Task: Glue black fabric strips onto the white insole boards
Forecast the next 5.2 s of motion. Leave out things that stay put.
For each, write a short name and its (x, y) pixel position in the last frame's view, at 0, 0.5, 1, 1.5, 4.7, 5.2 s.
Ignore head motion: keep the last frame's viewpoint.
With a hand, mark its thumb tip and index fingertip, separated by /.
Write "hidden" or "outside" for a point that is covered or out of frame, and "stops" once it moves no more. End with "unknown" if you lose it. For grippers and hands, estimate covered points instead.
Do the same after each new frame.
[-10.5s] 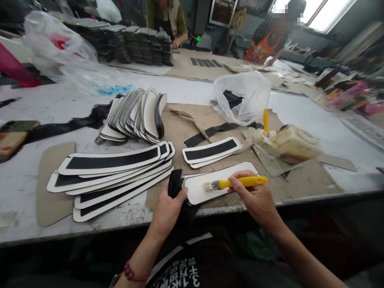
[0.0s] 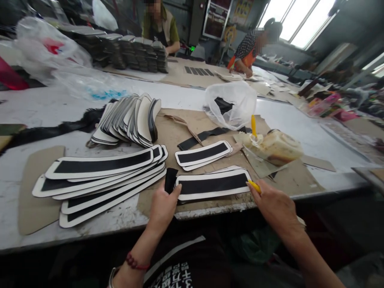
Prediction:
yellow-handled glue brush: (257, 188) (264, 178) (273, 183) (266, 188) (213, 181) (244, 177)
bundle of black fabric strips: (170, 181) (171, 179) (157, 182) (153, 184) (167, 188) (166, 189)
white insole board: (213, 186) (214, 183) (220, 180) (211, 188) hidden hidden
black fabric strip: (213, 186) (214, 183) (220, 180) (211, 188) hidden hidden
left hand: (181, 183)/(177, 181) (182, 183)/(176, 181) (171, 180)/(168, 184) (172, 184)/(169, 180) (177, 188)/(175, 194) unknown
right hand: (252, 186)/(257, 191) (248, 172)/(257, 185) (255, 174)/(265, 184) (249, 180)/(257, 192) (210, 173)/(211, 177) (240, 172)/(239, 175)

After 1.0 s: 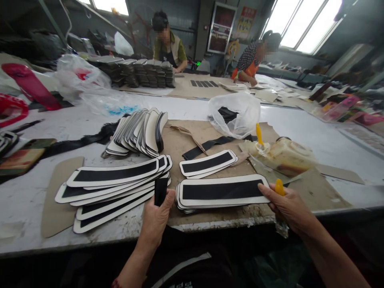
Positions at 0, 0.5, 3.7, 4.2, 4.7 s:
yellow-handled glue brush: (280, 196) (272, 201) (215, 192) (247, 188) (253, 195)
bundle of black fabric strips: (161, 192) (156, 194) (170, 198) stops
white insole board: (223, 191) (213, 200) hidden hidden hidden
black fabric strip: (223, 191) (213, 200) hidden hidden hidden
left hand: (173, 191)/(171, 195) (173, 195)/(172, 191) (180, 198)/(177, 205) unknown
right hand: (259, 185)/(271, 197) (253, 192)/(263, 205) (211, 184)/(213, 188) (243, 183)/(242, 186) (244, 190)/(243, 191)

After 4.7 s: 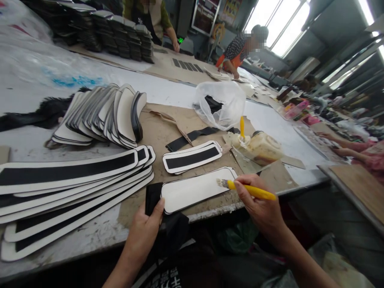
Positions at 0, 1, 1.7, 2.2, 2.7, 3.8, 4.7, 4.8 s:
yellow-handled glue brush: (246, 189) (219, 186) (229, 187) (238, 184) (271, 187) (252, 208) (290, 209) (286, 209)
bundle of black fabric strips: (154, 199) hidden (157, 193) (153, 197) (149, 197) (188, 213) (197, 211) (203, 213)
right hand: (238, 184)/(236, 185) (216, 178)/(215, 181) (224, 182)/(222, 185) (234, 182)/(230, 183) (265, 180)/(261, 180) (261, 195)/(255, 199) (289, 192)/(278, 198) (274, 199)/(265, 208)

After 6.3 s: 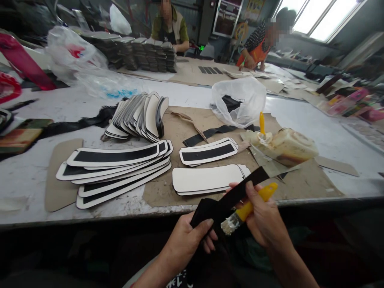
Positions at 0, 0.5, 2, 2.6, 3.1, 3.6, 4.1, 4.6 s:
yellow-handled glue brush: (248, 208) (228, 172) (232, 170) (232, 167) (232, 167) (253, 162) (255, 177) (259, 179)
bundle of black fabric strips: (204, 214) (161, 178) (166, 175) (163, 179) (163, 176) (160, 175) (153, 176) (151, 183)
white insole board: (208, 178) (208, 178) (208, 178) (208, 178) (208, 178) (202, 178) (200, 184) (203, 186)
black fabric strip: (238, 194) (223, 184) (203, 177) (200, 179) (200, 178) (201, 179) (201, 183) (204, 186)
left hand: (215, 218)/(215, 233) (176, 180)/(170, 183) (178, 177)/(172, 181) (178, 179)/(170, 182) (179, 179)/(169, 180) (178, 178)/(170, 177) (171, 180)/(166, 176) (168, 182)/(164, 180)
right hand: (244, 183)/(246, 190) (213, 176)/(223, 183) (224, 174)/(227, 178) (228, 171)/(232, 171) (227, 170)/(232, 170) (243, 159)/(246, 166) (239, 174)/(245, 179) (241, 175)/(253, 185)

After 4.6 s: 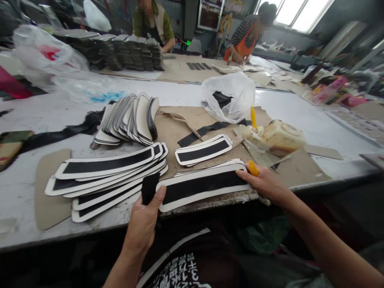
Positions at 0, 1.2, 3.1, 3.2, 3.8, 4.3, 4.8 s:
yellow-handled glue brush: (256, 174) (254, 174) (221, 186) (222, 188) (236, 182) (239, 177) (241, 174)
bundle of black fabric strips: (150, 189) (154, 188) (185, 228) (183, 232) (101, 206) (120, 201) (132, 196)
white insole board: (203, 186) (202, 185) (164, 191) (164, 192) (179, 186) (182, 186) (190, 189)
black fabric strip: (203, 186) (202, 186) (163, 192) (163, 193) (180, 186) (182, 186) (190, 189)
left hand: (167, 186)/(163, 184) (173, 186)/(167, 182) (184, 188)/(178, 204) (175, 186)/(172, 199) (127, 192)/(122, 196) (142, 192)/(137, 187) (151, 195)/(150, 193)
right hand: (238, 171)/(250, 179) (238, 169)/(242, 176) (203, 182)/(208, 187) (200, 184)/(204, 187) (216, 175)/(222, 183) (220, 174)/(219, 174) (222, 172)/(225, 177)

